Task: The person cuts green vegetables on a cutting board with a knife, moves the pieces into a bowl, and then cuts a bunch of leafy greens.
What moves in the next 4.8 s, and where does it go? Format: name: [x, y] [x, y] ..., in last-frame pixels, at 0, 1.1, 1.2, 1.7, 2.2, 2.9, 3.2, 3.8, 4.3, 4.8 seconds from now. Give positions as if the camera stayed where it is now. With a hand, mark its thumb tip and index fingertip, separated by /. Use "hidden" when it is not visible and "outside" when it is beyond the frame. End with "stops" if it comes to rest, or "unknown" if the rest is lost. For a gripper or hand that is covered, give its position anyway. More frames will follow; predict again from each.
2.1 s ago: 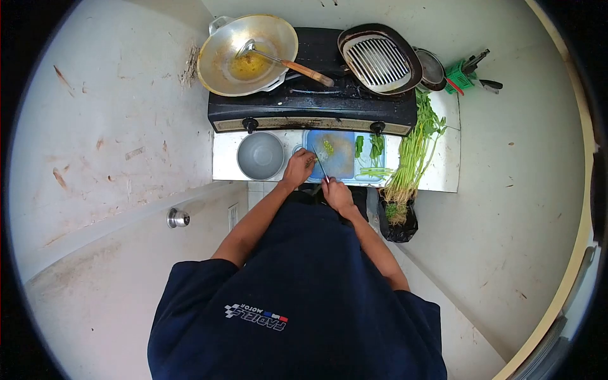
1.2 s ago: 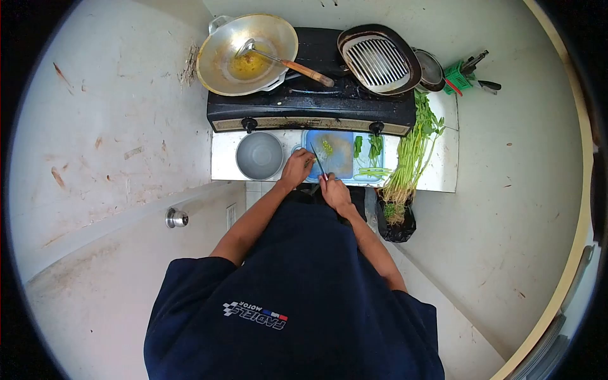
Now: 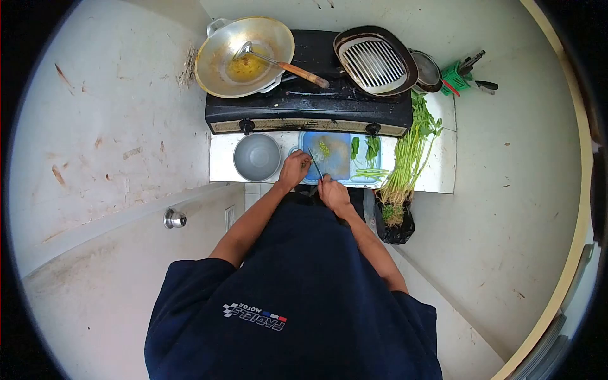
red-handled kitchen knife: [316, 166] [318, 168] [319, 167] [318, 167] [325, 161] [329, 161] [325, 167] [324, 168] [323, 164] [327, 163]
right hand: [319, 181]/[327, 183] [323, 182]/[332, 183] [324, 180]/[332, 181] [323, 180]/[331, 180] [331, 175]/[339, 173] [334, 174]/[340, 173] [330, 179]/[336, 178] [327, 180]/[332, 179] [328, 175]/[333, 174] [332, 173]/[338, 173]

